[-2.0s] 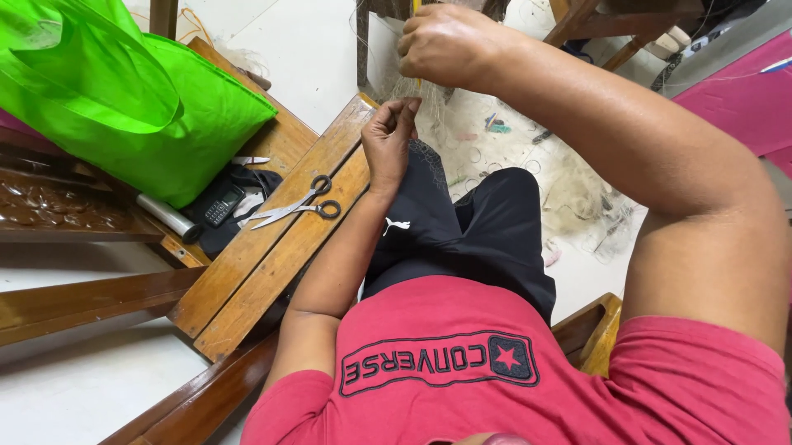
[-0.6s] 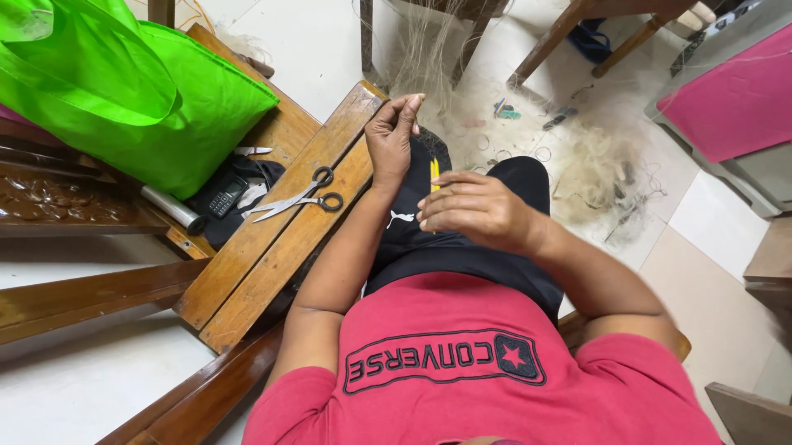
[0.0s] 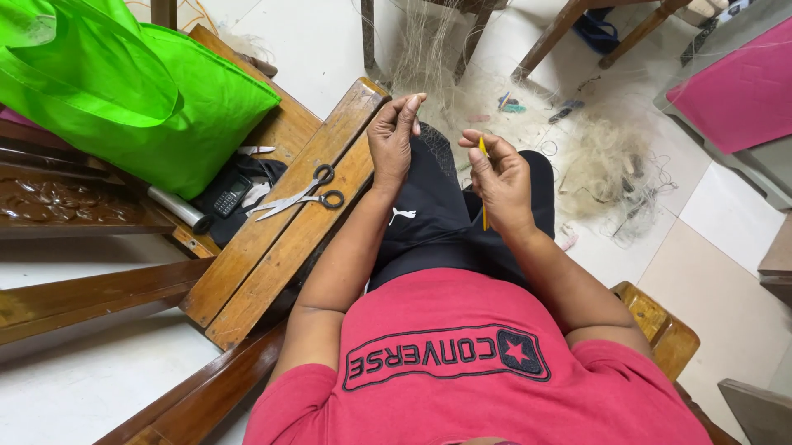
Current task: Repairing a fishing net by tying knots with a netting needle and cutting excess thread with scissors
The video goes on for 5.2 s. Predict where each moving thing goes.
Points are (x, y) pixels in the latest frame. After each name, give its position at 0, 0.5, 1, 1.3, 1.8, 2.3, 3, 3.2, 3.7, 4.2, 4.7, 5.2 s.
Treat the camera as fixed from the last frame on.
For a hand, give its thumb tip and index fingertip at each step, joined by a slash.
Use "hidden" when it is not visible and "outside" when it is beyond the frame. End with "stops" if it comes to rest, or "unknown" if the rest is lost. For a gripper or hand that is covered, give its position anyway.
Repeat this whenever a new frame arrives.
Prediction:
yellow netting needle: (484, 182) (468, 173) (460, 160) (452, 151) (481, 99) (449, 97) (540, 148) (486, 168) (477, 157) (588, 125) (491, 74) (414, 25)
translucent fishing net: (427, 77) (432, 75) (436, 73) (440, 68) (440, 70) (437, 63) (435, 74) (440, 77) (439, 77) (436, 76) (435, 69) (432, 106)
left hand: (415, 98)/(422, 91) (421, 102)/(426, 94) (435, 108)/(435, 98) (443, 109)/(442, 101) (437, 105)/(441, 102) (439, 110)/(444, 106) (438, 105)/(441, 97) (448, 108)/(451, 102) (444, 110)/(446, 105) (423, 105)/(431, 102) (420, 103)/(422, 105) (417, 102)/(419, 105)
right hand: (472, 148)/(466, 133) (442, 167)/(436, 159) (432, 152)/(423, 144) (419, 143)/(412, 128) (469, 81)/(464, 67) (441, 95)/(435, 73) (576, 119)/(570, 114) (489, 134)/(480, 130) (448, 155)/(447, 148) (626, 110)/(610, 101) (489, 76)/(478, 64) (416, 63)/(427, 72)

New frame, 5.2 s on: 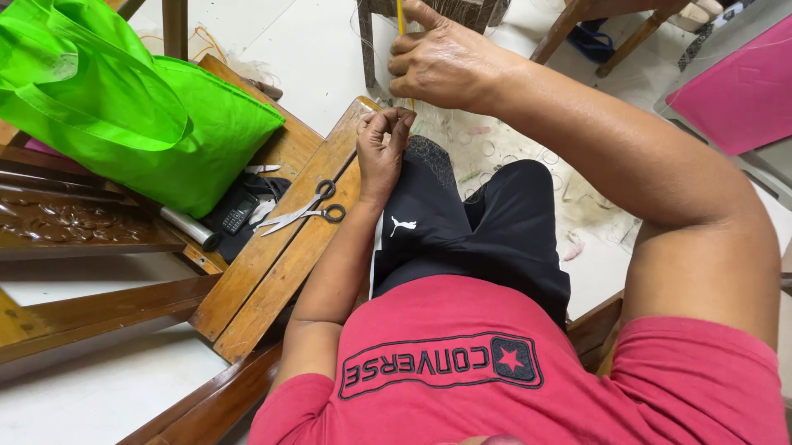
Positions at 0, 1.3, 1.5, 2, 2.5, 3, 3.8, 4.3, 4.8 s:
yellow netting needle: (405, 47) (496, 188) (474, 201) (462, 212) (466, 215) (442, 226) (461, 138) (429, 137) (460, 123)
translucent fishing net: (426, 121) (421, 95) stops
left hand: (411, 118)/(413, 121) (415, 120)/(417, 120) (419, 122)/(420, 123) (417, 128)/(418, 128) (399, 141)/(388, 120) (413, 149)/(422, 149) (404, 146)/(405, 154) (399, 142)/(401, 149) (418, 155)/(416, 160)
right hand: (408, 81)/(419, 90) (512, 161)/(501, 160) (456, 171)/(456, 155) (438, 207)/(428, 205) (446, 210)/(433, 203) (421, 231)/(412, 205) (437, 129)/(432, 121) (417, 138)/(414, 123) (488, 115)/(490, 108)

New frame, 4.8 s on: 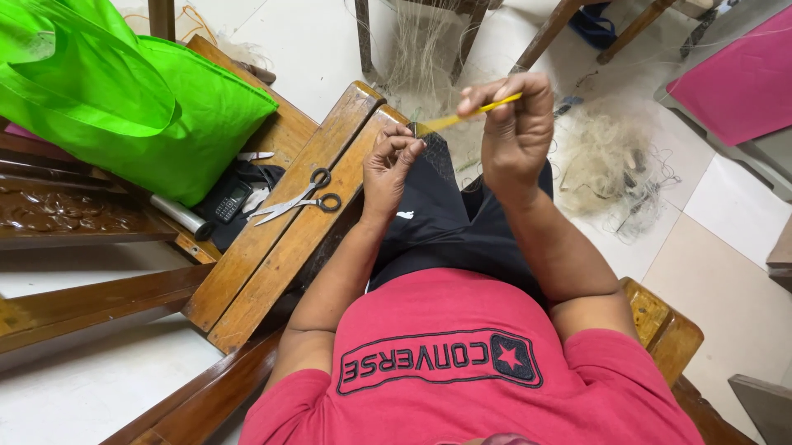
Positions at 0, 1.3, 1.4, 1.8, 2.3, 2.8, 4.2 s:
yellow netting needle: (468, 114) (543, 70) (500, 124) (456, 174) (477, 135) (452, 103) hidden
translucent fishing net: (423, 82) (420, 78) (422, 81) (422, 78) (418, 79) (411, 71) (412, 84)
left hand: (420, 145)/(418, 150) (410, 118)/(410, 123) (422, 122)/(418, 117) (419, 127)/(415, 120) (403, 123)/(405, 123) (401, 124)/(404, 129) (391, 123)/(390, 115)
right hand: (498, 105)/(500, 98) (486, 83)/(480, 93) (453, 137)/(449, 132) (415, 204)/(405, 185) (436, 138)/(422, 145) (414, 105)/(420, 98) unknown

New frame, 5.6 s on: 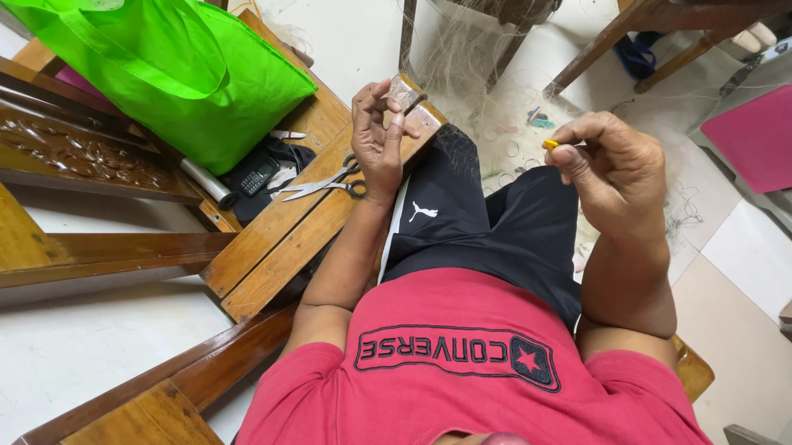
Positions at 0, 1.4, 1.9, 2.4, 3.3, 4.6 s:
yellow netting needle: (553, 146) (420, 35) (433, 32) (433, 43) (468, 74) (537, 146)
translucent fishing net: (452, 77) (458, 122) (454, 123) (454, 126) (460, 56) (477, 82)
left hand: (398, 113)/(388, 86) (389, 122)/(379, 85) (392, 124)/(383, 86) (381, 119)/(369, 75) (393, 118)/(370, 72) (477, 146)/(472, 104)
right hand: (553, 148)/(558, 143) (412, 67)/(404, 76) (420, 70)/(411, 72) (409, 64)/(418, 68) (446, 110)/(435, 113) (509, 166)/(502, 163)

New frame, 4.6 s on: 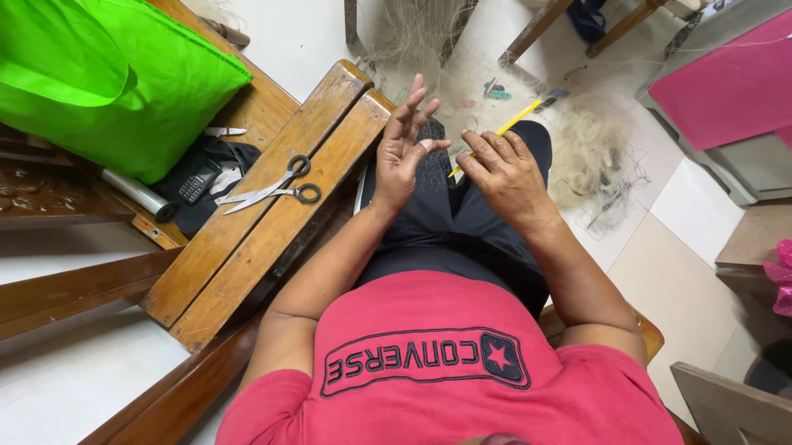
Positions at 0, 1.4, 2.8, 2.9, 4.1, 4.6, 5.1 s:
yellow netting needle: (496, 136) (475, 84) (409, 120) (406, 117) (519, 156) (535, 190) (547, 196)
translucent fishing net: (427, 72) (418, 69) (399, 73) (395, 72) (431, 75) (441, 69) (453, 62)
left hand: (433, 141)/(424, 96) (428, 152)/(422, 99) (386, 141)/(389, 101) (391, 137)/(394, 104) (427, 120)/(426, 99) (444, 122)/(439, 89) (466, 129)/(464, 77)
right hand: (469, 159)/(461, 157) (449, 100)/(453, 103) (385, 123)/(411, 119) (386, 120)/(412, 115) (553, 135)/(539, 130) (575, 177)/(561, 170) (581, 183)/(570, 179)

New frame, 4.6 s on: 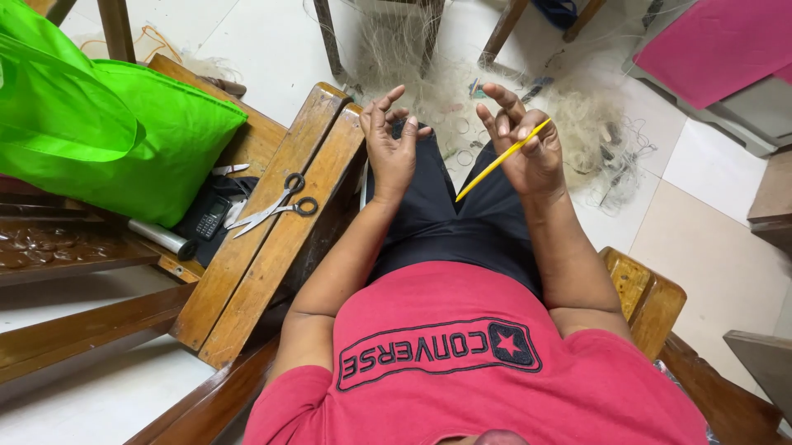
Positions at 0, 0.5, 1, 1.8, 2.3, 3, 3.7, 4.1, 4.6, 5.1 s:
yellow netting needle: (502, 159) (511, 161) (519, 156) (520, 154) (514, 157) (506, 162) (485, 158) (450, 201) (403, 253) (380, 205)
translucent fishing net: (398, 69) (403, 59) (401, 62) (407, 64) (403, 64) (401, 64) (396, 67) (388, 75) (386, 86) (384, 88)
left hand: (412, 117)/(400, 88) (430, 118)/(414, 70) (428, 106)/(432, 89) (424, 104)/(432, 95) (417, 103)/(423, 90) (400, 95)/(427, 92) (397, 98)/(428, 85) (387, 112)/(414, 91) (390, 144)/(402, 110) (368, 128)/(395, 117)
right hand: (535, 140)/(523, 136) (539, 143)/(530, 141) (553, 135)/(539, 136) (556, 128)/(541, 127) (547, 132)/(532, 133) (537, 133)/(522, 134) (504, 127)/(496, 130) (447, 210)/(449, 204) (380, 267)/(380, 265) (350, 228)/(346, 225)

